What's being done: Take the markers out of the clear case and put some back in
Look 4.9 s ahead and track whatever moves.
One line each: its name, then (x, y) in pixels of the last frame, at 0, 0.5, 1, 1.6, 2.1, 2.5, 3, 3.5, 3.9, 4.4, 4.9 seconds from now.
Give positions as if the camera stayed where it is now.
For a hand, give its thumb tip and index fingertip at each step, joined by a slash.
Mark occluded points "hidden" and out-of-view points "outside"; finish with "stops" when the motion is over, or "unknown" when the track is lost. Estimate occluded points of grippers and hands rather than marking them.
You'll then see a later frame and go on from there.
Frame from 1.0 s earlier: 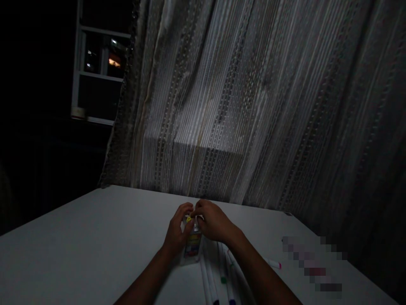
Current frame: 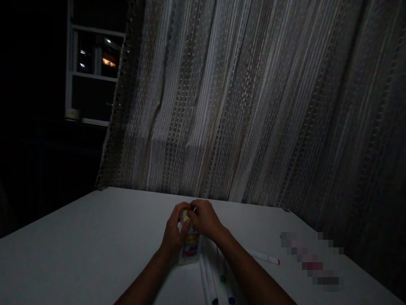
right hand: (190, 211)/(187, 212) (189, 214)/(184, 214) (189, 218)/(184, 213) (190, 222)/(182, 222) (220, 213)/(214, 212) (224, 225)/(221, 224) (225, 225)/(223, 227) (228, 245)/(226, 240) (224, 222)/(222, 226) (224, 234)/(226, 234) (223, 235)/(225, 234)

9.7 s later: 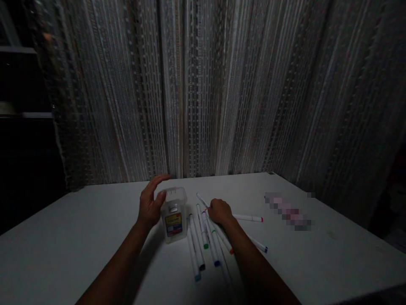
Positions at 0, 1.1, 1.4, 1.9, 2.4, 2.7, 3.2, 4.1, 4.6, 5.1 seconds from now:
left hand: (165, 190)/(170, 180) (164, 193)/(170, 184) (165, 193)/(172, 185) (166, 192)/(171, 184) (169, 199)/(173, 190) (167, 191)/(173, 182) (167, 192)/(173, 183) (163, 187)/(167, 176) (169, 198)/(174, 191) (168, 197)/(173, 190)

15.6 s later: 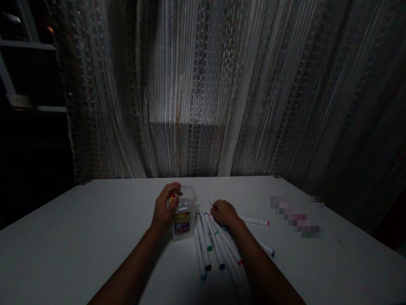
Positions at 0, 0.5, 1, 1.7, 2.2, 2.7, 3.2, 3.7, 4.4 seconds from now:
white marker with light blue cap: (216, 213) (218, 216) (221, 221) (222, 225) (224, 228) (224, 229) (226, 232) (226, 232) (228, 236)

